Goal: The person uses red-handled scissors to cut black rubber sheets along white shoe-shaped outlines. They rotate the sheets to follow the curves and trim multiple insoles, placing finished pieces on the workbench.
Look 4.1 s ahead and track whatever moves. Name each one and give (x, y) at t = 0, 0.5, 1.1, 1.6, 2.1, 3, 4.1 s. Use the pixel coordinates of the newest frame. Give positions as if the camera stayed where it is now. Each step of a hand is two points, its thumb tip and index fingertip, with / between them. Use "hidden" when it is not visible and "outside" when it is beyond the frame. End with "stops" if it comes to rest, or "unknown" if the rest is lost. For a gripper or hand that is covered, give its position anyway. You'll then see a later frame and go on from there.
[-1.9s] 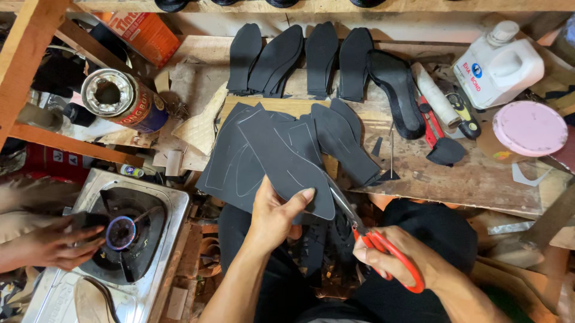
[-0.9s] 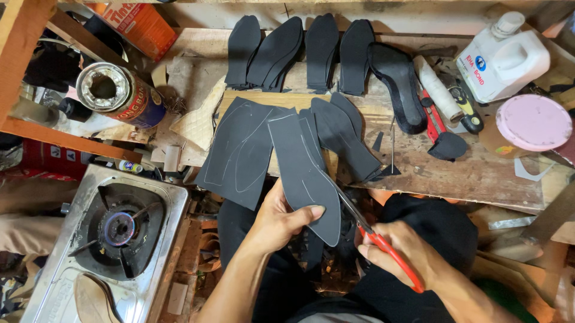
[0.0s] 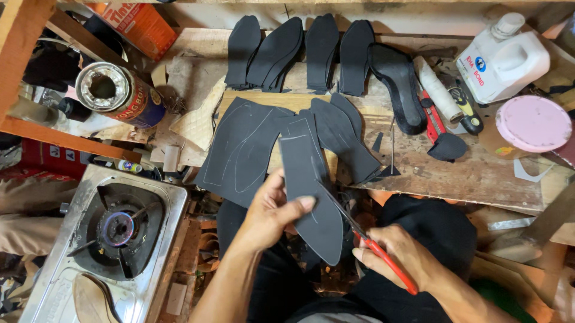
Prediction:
red-handled scissors: (361, 235) (367, 239) (388, 281) hidden hidden (362, 231) (363, 233)
black rubber insole: (312, 200) (325, 218) (335, 220) (348, 233) (349, 238) (293, 241) (295, 242)
left hand: (312, 201)/(307, 166) (320, 205)/(316, 172) (326, 203)/(322, 173) (330, 197)/(321, 160) (332, 200)/(331, 173) (319, 210)/(325, 211) (321, 212)/(325, 215)
right hand: (357, 254)/(371, 258) (354, 254)/(353, 247) (357, 251)/(360, 263) (354, 234)/(348, 246) (346, 244)/(346, 246) (360, 254)/(361, 244) (361, 255)/(369, 252)

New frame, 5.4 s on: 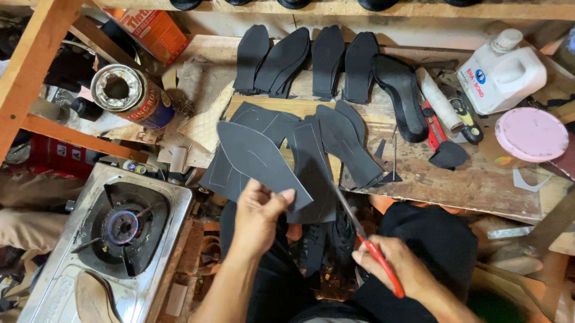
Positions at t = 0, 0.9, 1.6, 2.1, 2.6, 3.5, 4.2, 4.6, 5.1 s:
red-handled scissors: (361, 235) (360, 231) (367, 226) (369, 225) (366, 224) (407, 148) (411, 146) (408, 144) (418, 141)
black rubber insole: (262, 163) (281, 152) (288, 144) (290, 142) (289, 142) (344, 143) stops
left hand: (291, 191)/(284, 176) (313, 182)/(302, 160) (321, 174)/(311, 151) (321, 173)/(314, 152) (319, 173)/(310, 152) (338, 182)/(328, 173) (325, 165)/(315, 140) stops
right hand: (357, 257)/(364, 262) (354, 252)/(363, 252) (358, 244)/(369, 252) (364, 242)/(372, 250) (360, 239)/(373, 249) (391, 155)/(396, 159) (392, 154)/(398, 158) (389, 153)/(396, 154) (396, 154)/(402, 157)

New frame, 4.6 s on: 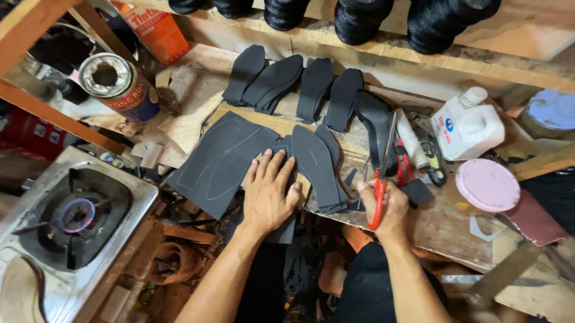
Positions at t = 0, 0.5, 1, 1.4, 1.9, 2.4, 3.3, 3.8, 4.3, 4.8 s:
red-handled scissors: (380, 178) (389, 177) (396, 173) (393, 172) (388, 174) (387, 176) (392, 174) (328, 222) (329, 238) (320, 247)
black rubber sheet with one insole outline: (276, 186) (279, 188) (279, 189) (280, 186) (276, 188) (251, 185) (308, 183) (263, 150) (257, 135) (265, 147)
left hand: (297, 184)/(290, 157) (299, 183)/(292, 157) (302, 183)/(293, 157) (309, 190)/(293, 156) (301, 187)/(289, 157) (272, 188)/(268, 159) (299, 257)/(307, 237) (272, 194)/(272, 167) (267, 176)/(265, 147) (273, 188)/(273, 161)
right hand: (362, 183)/(368, 187) (367, 185)/(373, 189) (374, 179)/(376, 188) (369, 176)/(375, 184) (366, 180)/(371, 186) (366, 181)/(372, 187) (357, 190)/(355, 181) (314, 242)/(316, 240) (315, 259)/(319, 247) (308, 267)/(317, 255)

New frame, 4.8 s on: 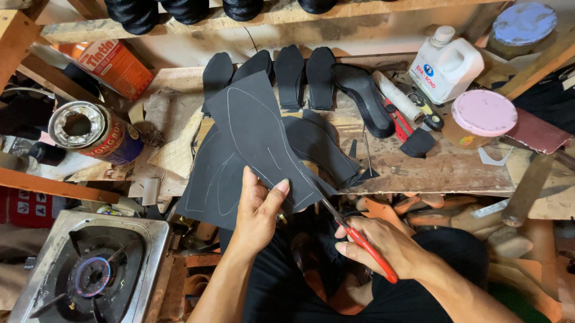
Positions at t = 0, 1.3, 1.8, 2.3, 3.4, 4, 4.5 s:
red-handled scissors: (346, 226) (356, 234) (353, 233) (360, 241) (359, 237) (367, 245) (370, 248)
black rubber sheet with one insole outline: (265, 144) (272, 152) (281, 163) (289, 172) (295, 180) (301, 185) (304, 185)
left hand: (284, 182)/(275, 157) (292, 188)/(280, 159) (303, 201)/(290, 169) (300, 200)/(294, 172) (302, 204)/(297, 183) (314, 209)/(308, 189) (316, 209)/(310, 189)
right hand: (341, 249)/(345, 235) (352, 251)/(369, 256) (347, 251)/(357, 255) (355, 257)/(373, 261) (359, 257)/(372, 265) (349, 250)/(349, 248) (351, 251)/(352, 245)

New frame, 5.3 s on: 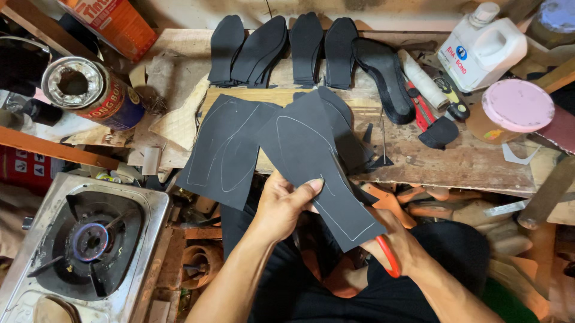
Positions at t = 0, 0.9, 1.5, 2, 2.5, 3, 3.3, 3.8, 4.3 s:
red-handled scissors: (381, 240) (371, 246) (358, 225) (359, 230) (357, 228) (362, 231) (359, 225) (359, 230) (359, 224)
black rubber sheet with one insole outline: (316, 169) (313, 176) (319, 197) (314, 200) (317, 216) (320, 219) (320, 228) (317, 232) (318, 239)
left hand: (318, 183)/(315, 167) (305, 174)/(291, 149) (313, 190)/(307, 165) (308, 182)/(297, 153) (314, 193)/(307, 162) (313, 186)/(309, 161) (320, 193)/(320, 167) (317, 197)/(319, 171) (323, 206)/(326, 178)
right hand: (351, 230)/(353, 228) (349, 237)/(353, 235) (349, 228)/(345, 237) (357, 247)/(365, 254) (350, 245)/(352, 251) (354, 247)/(368, 257) (351, 240)/(344, 237) (353, 248)/(366, 256) (348, 240)/(338, 234)

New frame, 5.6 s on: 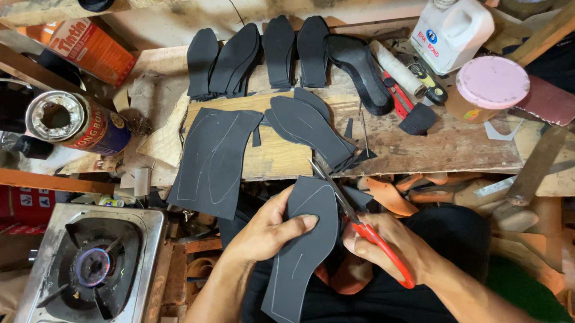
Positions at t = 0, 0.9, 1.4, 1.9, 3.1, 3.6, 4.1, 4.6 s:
red-handled scissors: (356, 223) (378, 239) (354, 212) (349, 213) (369, 237) (357, 230) (364, 235) (351, 222)
black rubber sheet with one insole outline: (302, 247) (283, 255) (270, 178) (269, 181) (273, 176) (281, 184) (287, 183) (292, 178)
left hand: (312, 220)/(323, 194) (301, 245)/(317, 226) (313, 185)/(307, 172) (312, 188)/(308, 177) (313, 202)/(312, 190) (323, 213)/(324, 203) (317, 209)/(315, 192) (315, 201)/(304, 176)
right hand: (353, 245)/(355, 247) (384, 266)/(394, 256) (348, 233)/(353, 242) (344, 235)/(346, 241) (364, 255)/(385, 258) (351, 248)/(354, 244) (357, 252)/(377, 259) (343, 237)/(347, 238)

